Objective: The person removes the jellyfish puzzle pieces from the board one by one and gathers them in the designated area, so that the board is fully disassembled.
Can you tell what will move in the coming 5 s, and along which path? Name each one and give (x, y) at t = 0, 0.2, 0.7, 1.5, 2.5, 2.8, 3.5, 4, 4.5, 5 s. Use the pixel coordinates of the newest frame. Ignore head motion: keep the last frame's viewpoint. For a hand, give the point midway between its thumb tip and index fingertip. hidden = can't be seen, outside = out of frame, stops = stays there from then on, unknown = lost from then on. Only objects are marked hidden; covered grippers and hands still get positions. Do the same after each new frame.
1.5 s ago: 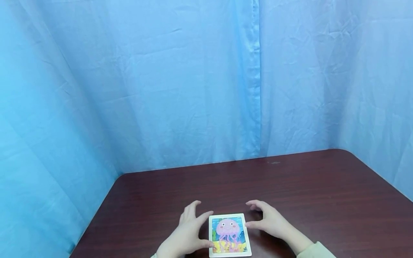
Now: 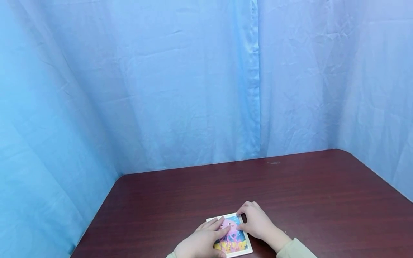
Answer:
blue and pink corner puzzle piece: (235, 222) (235, 222) (235, 221) (235, 221) (264, 205) (275, 209) (304, 210) (310, 209) stops
right hand: (240, 221) (240, 221) (240, 221) (240, 217) (263, 201) (275, 205) (302, 209) (308, 209) stops

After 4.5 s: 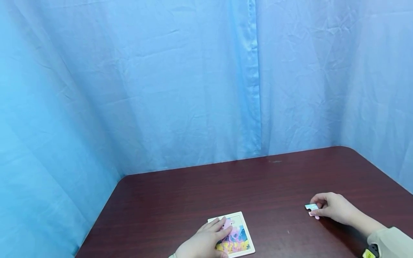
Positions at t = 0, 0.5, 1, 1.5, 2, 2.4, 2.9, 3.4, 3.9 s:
right hand: (311, 210) (312, 210) (311, 209) (296, 208) (272, 213) (255, 215) (238, 220) (234, 224) (234, 225)

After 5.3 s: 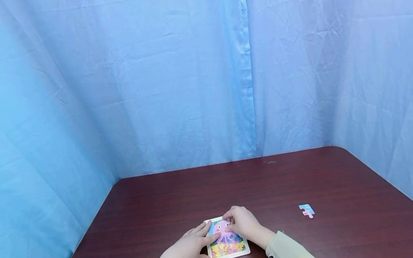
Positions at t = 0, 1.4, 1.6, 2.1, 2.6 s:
pink puzzle piece with jellyfish eye: (222, 225) (221, 225) (221, 224) (225, 219) (240, 220)
right hand: (227, 224) (227, 222) (227, 222) (226, 214) (239, 217)

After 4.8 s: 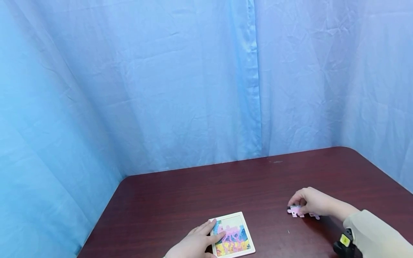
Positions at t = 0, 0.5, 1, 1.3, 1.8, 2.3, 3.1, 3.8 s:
right hand: (294, 210) (294, 210) (294, 210) (294, 210) (291, 209) (285, 210) (259, 219) (240, 222)

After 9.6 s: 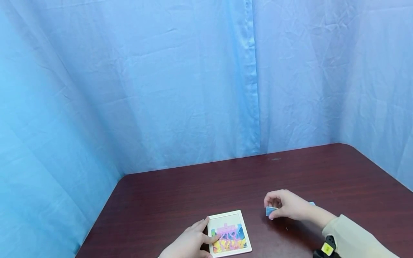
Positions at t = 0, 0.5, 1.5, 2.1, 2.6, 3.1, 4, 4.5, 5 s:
light blue corner puzzle piece with pink tab: (272, 211) (280, 208) stops
right hand: (269, 212) (279, 209) (277, 209) (278, 210) (276, 209) (276, 209) (268, 206) (257, 212) (250, 220)

